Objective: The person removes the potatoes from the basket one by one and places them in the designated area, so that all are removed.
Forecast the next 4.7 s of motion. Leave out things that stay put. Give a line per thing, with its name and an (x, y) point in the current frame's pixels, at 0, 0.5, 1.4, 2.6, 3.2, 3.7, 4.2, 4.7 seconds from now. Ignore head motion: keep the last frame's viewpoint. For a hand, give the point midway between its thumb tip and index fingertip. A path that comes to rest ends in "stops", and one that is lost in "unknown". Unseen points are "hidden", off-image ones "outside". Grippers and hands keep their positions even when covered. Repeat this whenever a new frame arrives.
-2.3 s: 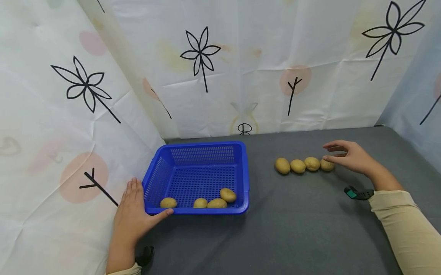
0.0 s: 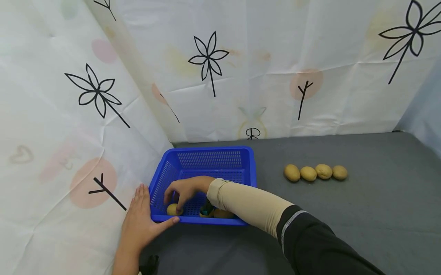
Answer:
yellow potato: (174, 209) (174, 210) (178, 191) (309, 158) (297, 187) (295, 192) (296, 187) (296, 187)
right hand: (168, 211) (171, 213) (174, 193) (309, 158) (299, 187) (296, 193) (296, 184) (255, 161)

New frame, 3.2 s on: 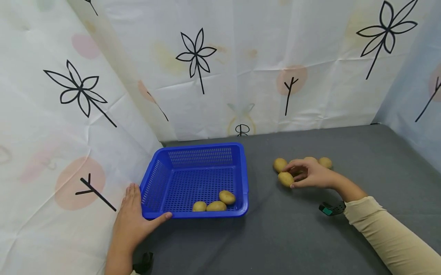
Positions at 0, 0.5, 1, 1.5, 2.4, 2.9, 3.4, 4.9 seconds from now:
yellow potato: (199, 206) (199, 206) (199, 206) (199, 206) (199, 206) (199, 205) (199, 205) (264, 153)
right hand: (287, 180) (285, 185) (285, 177) (245, 156) (189, 202) (195, 208) (199, 211) (263, 155)

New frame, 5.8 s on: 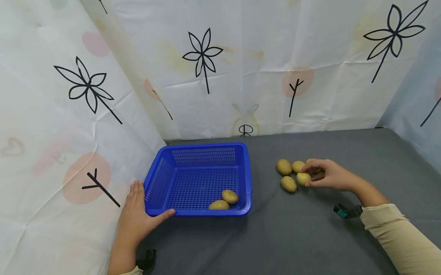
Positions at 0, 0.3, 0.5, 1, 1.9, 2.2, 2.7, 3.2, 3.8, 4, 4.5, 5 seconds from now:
right hand: (304, 180) (304, 184) (304, 184) (305, 185) (275, 168) (248, 174) (230, 188) (219, 179) (206, 200) (210, 209) (217, 211) (211, 205)

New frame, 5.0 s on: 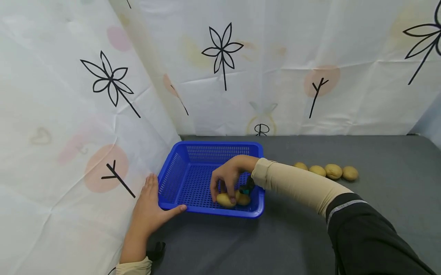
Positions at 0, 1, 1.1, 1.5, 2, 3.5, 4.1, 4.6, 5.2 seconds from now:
yellow potato: (226, 200) (283, 151) (294, 152) (327, 161) (347, 178) (342, 187) stops
right hand: (223, 205) (282, 151) (293, 152) (326, 161) (347, 177) (350, 183) (341, 170) (299, 158) (235, 161)

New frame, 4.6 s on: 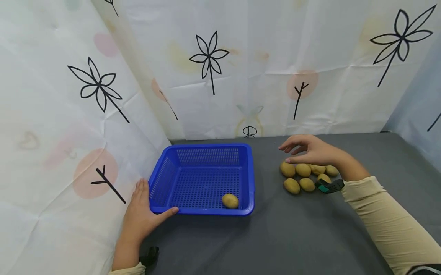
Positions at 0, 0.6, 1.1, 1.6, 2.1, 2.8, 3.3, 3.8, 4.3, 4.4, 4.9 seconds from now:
yellow potato: (230, 201) (230, 201) (230, 201) (230, 201) (230, 203) (221, 186) (246, 157) (309, 162) (338, 181) (339, 183) (339, 188)
right hand: (283, 156) (223, 161) (205, 184) (219, 199) (225, 203) (218, 186) (246, 155) (311, 160) (339, 178) (340, 180) (342, 183)

